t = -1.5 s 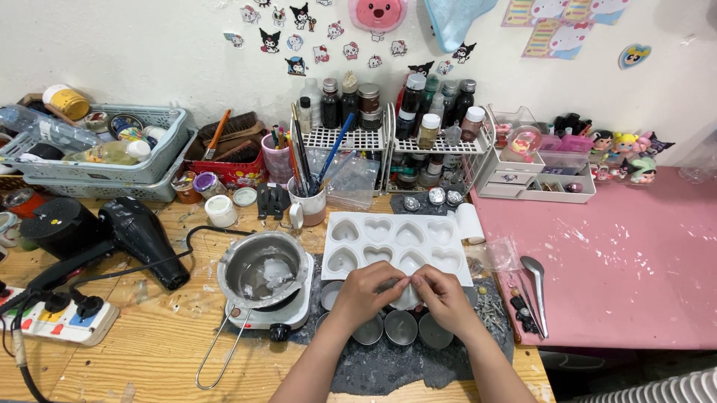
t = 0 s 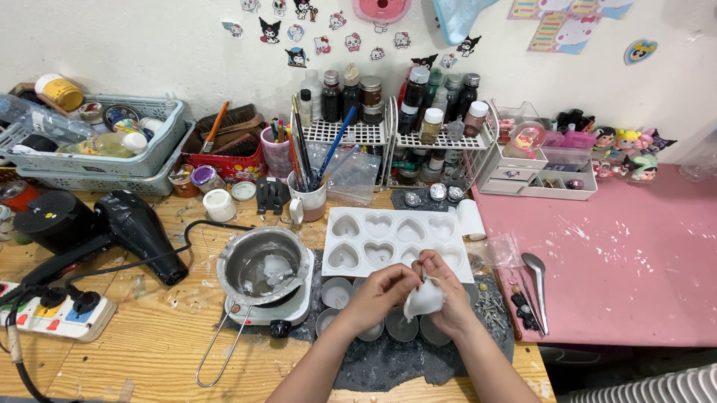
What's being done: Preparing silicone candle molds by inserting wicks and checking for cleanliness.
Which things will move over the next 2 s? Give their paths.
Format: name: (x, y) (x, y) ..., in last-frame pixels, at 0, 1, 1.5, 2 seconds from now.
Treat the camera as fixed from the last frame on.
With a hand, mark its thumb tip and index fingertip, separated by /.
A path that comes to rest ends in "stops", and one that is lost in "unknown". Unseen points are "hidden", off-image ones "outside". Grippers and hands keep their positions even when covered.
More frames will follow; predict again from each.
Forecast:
small plastic bag of white powder: (423, 299) (414, 303) (412, 289) (411, 283)
left hand: (409, 278)/(418, 288) (416, 283)/(412, 281) (407, 272)/(405, 271) (399, 266)/(399, 251)
right hand: (431, 268)/(421, 260) (417, 269)/(416, 273) (427, 267)/(406, 264) (408, 331)/(407, 258)

